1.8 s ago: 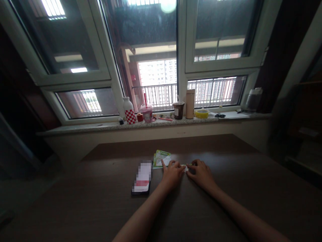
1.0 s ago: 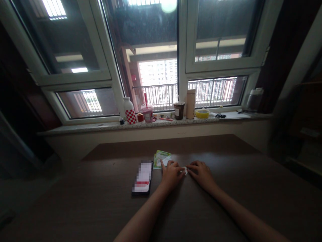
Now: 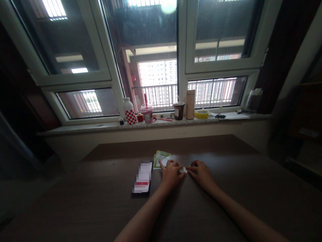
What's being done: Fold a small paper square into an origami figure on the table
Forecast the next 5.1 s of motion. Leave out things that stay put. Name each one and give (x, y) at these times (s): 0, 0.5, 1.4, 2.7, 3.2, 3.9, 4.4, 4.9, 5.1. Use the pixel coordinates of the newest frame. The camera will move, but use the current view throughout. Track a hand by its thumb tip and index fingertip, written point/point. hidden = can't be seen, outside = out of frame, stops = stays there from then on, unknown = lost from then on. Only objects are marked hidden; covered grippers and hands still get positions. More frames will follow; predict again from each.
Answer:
right hand: (188, 171)/(186, 168) (188, 170)/(185, 168) (190, 171)/(188, 170) (194, 166)/(191, 162) (190, 166)/(191, 167) (188, 168)/(189, 167) (187, 170)/(188, 167) (188, 170)/(188, 166) (191, 168)/(189, 166)

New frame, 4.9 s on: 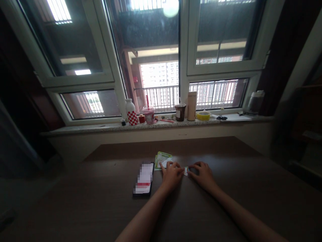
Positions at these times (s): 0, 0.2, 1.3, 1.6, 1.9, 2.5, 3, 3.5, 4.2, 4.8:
right hand: (189, 171)/(189, 167) (192, 169)/(190, 168) (193, 169)/(191, 168) (194, 168)/(192, 166) (194, 167)/(193, 166) (192, 167)/(192, 167) (190, 168)/(192, 169) (187, 173)/(192, 168) (191, 170)/(189, 170) (193, 168)/(192, 167)

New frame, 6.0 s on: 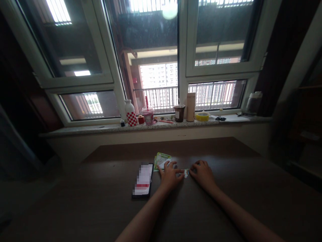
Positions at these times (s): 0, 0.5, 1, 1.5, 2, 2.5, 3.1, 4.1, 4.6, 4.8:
right hand: (190, 170)/(192, 170) (187, 176)/(191, 170) (190, 172)/(190, 171) (189, 174)/(188, 174) (192, 169)/(192, 169) (194, 168)/(192, 168) (190, 170)/(187, 166) stops

